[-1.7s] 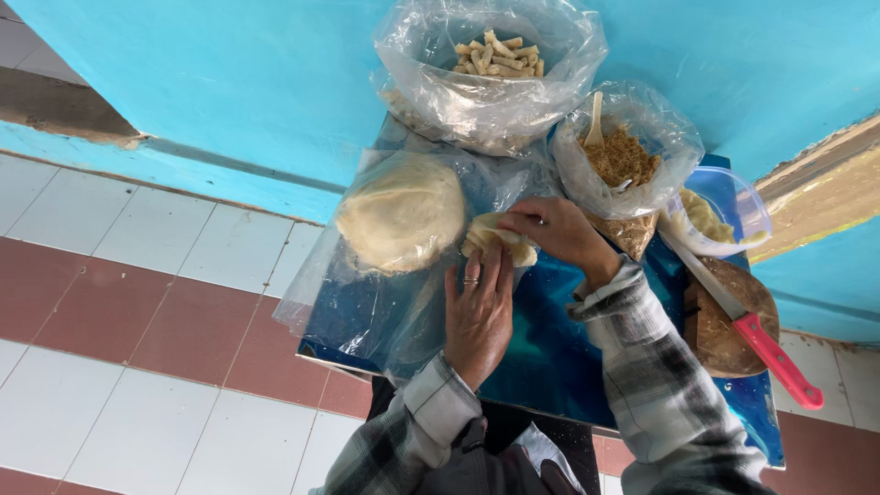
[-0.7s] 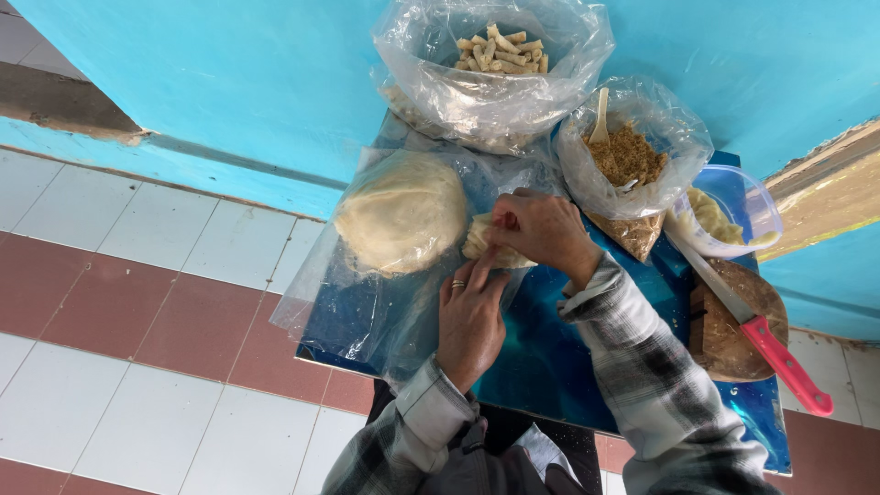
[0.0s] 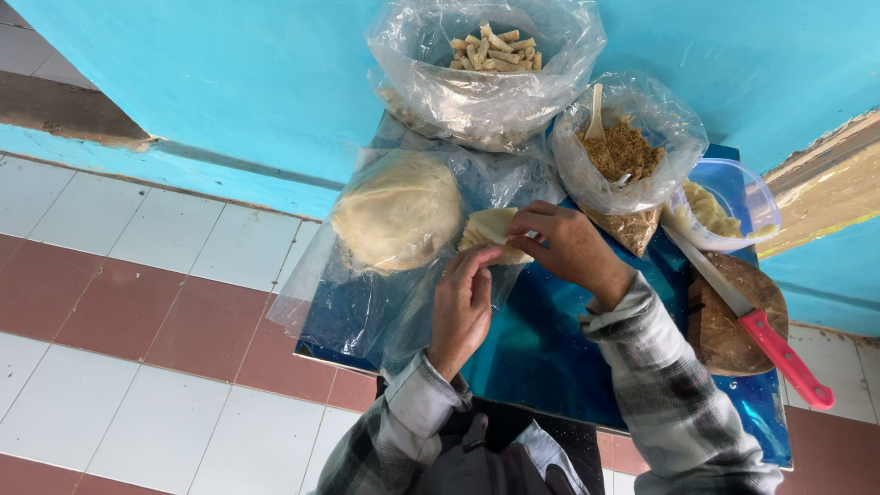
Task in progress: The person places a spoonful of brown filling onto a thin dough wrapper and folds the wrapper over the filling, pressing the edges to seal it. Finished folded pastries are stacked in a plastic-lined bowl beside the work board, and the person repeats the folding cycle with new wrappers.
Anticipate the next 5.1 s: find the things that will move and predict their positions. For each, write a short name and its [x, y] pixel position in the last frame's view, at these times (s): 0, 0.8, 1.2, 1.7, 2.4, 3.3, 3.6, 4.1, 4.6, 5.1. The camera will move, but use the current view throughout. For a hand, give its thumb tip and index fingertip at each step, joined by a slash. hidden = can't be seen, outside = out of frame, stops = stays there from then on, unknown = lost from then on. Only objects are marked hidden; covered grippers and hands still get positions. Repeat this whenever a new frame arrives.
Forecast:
thin triangular dough wrapper: [498, 230] [500, 229] [504, 232] [499, 220] [522, 182] [557, 353] [551, 353] [556, 361] stops
left hand: [486, 271]/[497, 250] [503, 254]/[516, 255] [496, 241]/[508, 241] [497, 244]/[502, 242] [498, 265]/[495, 234] [526, 365]/[552, 341] [522, 374]/[528, 363] [512, 385]/[523, 376] [518, 391]/[530, 375] [521, 393]/[534, 370]
right hand: [514, 243]/[513, 232] [519, 225]/[514, 223] [517, 236]/[509, 231] [506, 202]/[508, 195] [543, 156]/[539, 157] [573, 401]/[558, 376] [570, 417]/[545, 381] [673, 246]/[691, 230] [713, 266]/[697, 241] [596, 369]/[556, 339]

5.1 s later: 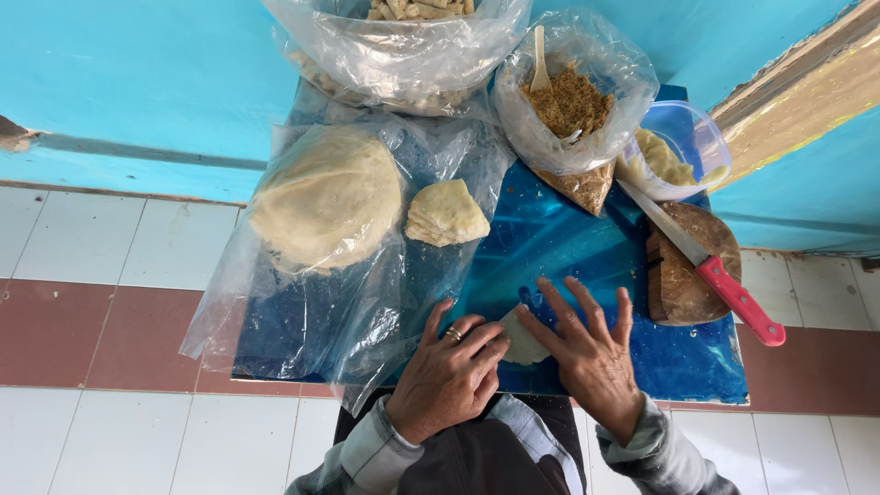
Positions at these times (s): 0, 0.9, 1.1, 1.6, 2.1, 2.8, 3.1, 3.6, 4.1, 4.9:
small clear plastic spoon: [573, 136] [573, 136] [573, 136] [577, 139] [576, 121] [567, 263] [535, 326] [544, 331] [552, 333] [565, 102]
left hand: [493, 368]/[503, 343] [495, 369]/[503, 345] [490, 369]/[500, 349] [493, 369]/[500, 351] [480, 342]/[478, 331] [505, 336]/[498, 297] [511, 347]/[510, 281] [509, 337]/[508, 282] [496, 352]/[496, 309] [493, 347]/[479, 326]
right hand: [564, 331]/[522, 307] [581, 354]/[553, 340] [561, 362]/[537, 337] [582, 119]/[577, 123] [585, 100]/[582, 98] [601, 262]/[592, 260] [558, 325]/[554, 317] [565, 333]/[558, 323] [575, 338]/[567, 329] [551, 351]/[569, 334]

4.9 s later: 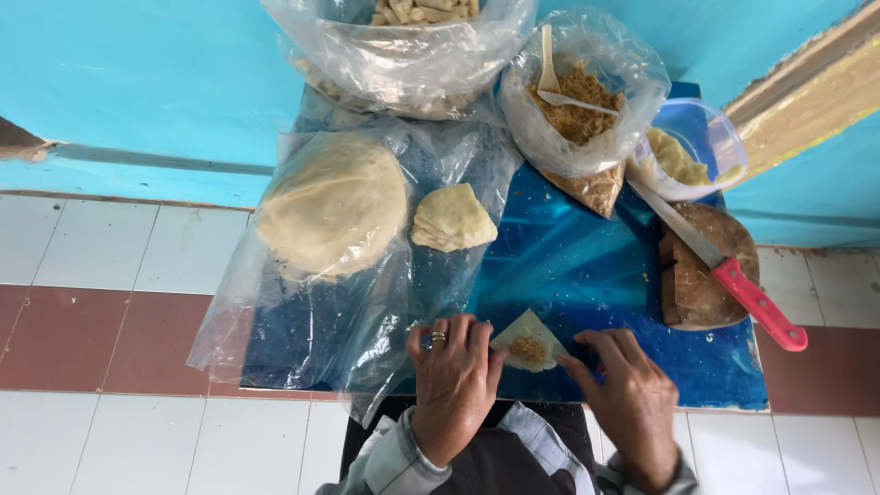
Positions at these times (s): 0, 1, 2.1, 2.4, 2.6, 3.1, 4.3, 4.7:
thin triangular dough wrapper: [528, 345] [528, 340] [527, 325] [527, 325] [527, 325] [528, 323] [524, 297] [542, 75]
left hand: [502, 352]/[488, 331] [513, 371]/[517, 360] [509, 356]/[512, 343] [506, 339]/[508, 339] [510, 335]/[502, 334] [505, 337]/[510, 333] [492, 297]/[506, 278] [501, 302]/[514, 286]
right hand: [561, 356]/[580, 339] [532, 378]/[534, 345] [528, 347]/[525, 334] [528, 337]/[530, 329] [526, 345]/[527, 336] [523, 348]/[526, 334] [518, 335]/[536, 279] [568, 92]/[568, 68]

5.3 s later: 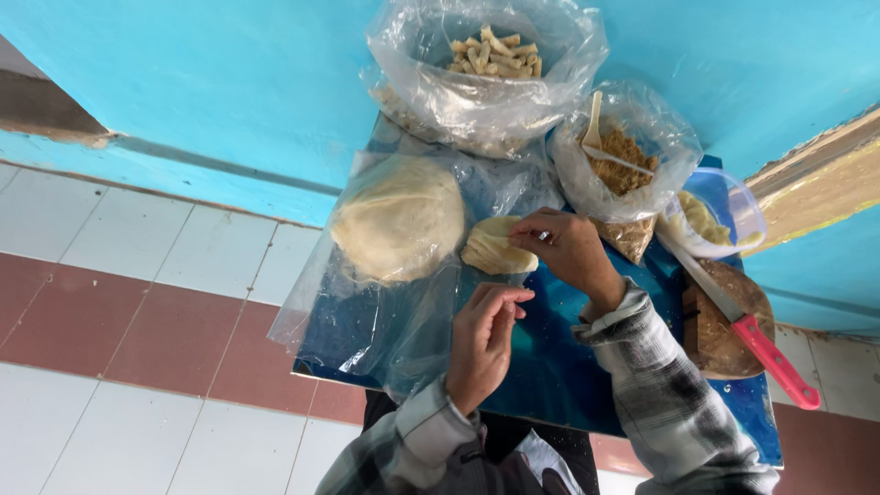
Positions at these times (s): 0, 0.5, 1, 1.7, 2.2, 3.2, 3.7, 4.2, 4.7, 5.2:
thin triangular dough wrapper: [503, 239] [524, 203] [575, 306] [563, 342] stops
left hand: [515, 297]/[530, 290] [482, 279]/[495, 246] [555, 294]/[557, 281] [520, 377]/[532, 359] [530, 387]/[540, 367] stops
right hand: [515, 237]/[514, 227] [534, 179]/[524, 182] [572, 298]/[568, 283] [648, 299]/[668, 274] [670, 254]/[684, 234] [699, 271]/[704, 228] [588, 352]/[559, 316] [594, 342]/[558, 319] [592, 374]/[562, 347] [610, 150]/[619, 157]

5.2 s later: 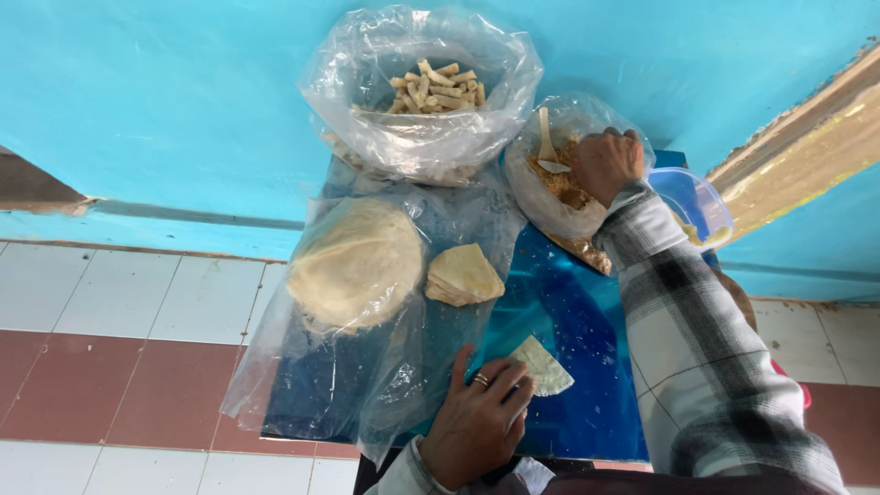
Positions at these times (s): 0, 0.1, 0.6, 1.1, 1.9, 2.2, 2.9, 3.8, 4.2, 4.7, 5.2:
small clear plastic spoon: [562, 168] [562, 168] [559, 147] [574, 172] [597, 256] [554, 358] [542, 375] [580, 351] [588, 279] [598, 191] [598, 191]
left hand: [521, 415]/[528, 388] [525, 414]/[529, 387] [528, 416]/[530, 388] [528, 416]/[531, 387] [502, 374]/[493, 356] [519, 387]/[509, 351] [522, 375]/[518, 346] [508, 379]/[493, 368] [506, 371]/[498, 371] [522, 381]/[522, 357] [513, 386]/[523, 375]
right hand: [574, 155]/[584, 161] [578, 157]/[585, 163] [575, 148]/[576, 147] [585, 163]/[582, 169] [619, 260]/[610, 260] [571, 361]/[571, 352] [562, 384]/[550, 361] [612, 371]/[602, 354] [598, 190]/[588, 191] [560, 382]/[575, 370] [542, 386]/[551, 369]

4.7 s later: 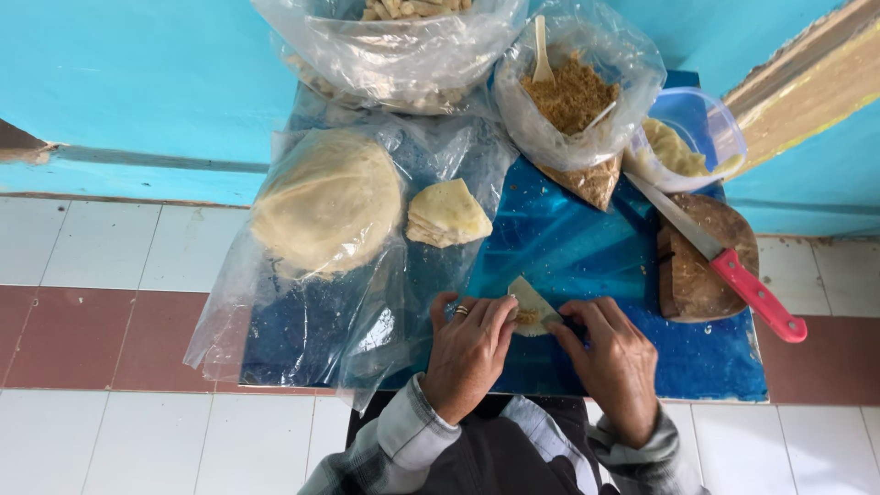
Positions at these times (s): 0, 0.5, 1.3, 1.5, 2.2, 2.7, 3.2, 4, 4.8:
thin triangular dough wrapper: [529, 309] [523, 303] [516, 301] [521, 289] [523, 286] [519, 284] [517, 273] hidden hidden
left hand: [513, 324]/[512, 300] [504, 329]/[514, 317] [502, 300]/[500, 293] [507, 288]/[501, 282] [513, 283]/[509, 281] [506, 288]/[511, 285] [514, 280]/[516, 257] [433, 232]/[427, 212] [438, 230]/[447, 215]
right hand: [552, 324]/[567, 312] [533, 328]/[543, 311] [519, 301]/[524, 284] [522, 325]/[523, 306] [526, 300]/[530, 288] [528, 298]/[529, 286] [526, 311]/[530, 271] [461, 204]/[460, 179] [475, 215]/[473, 203]

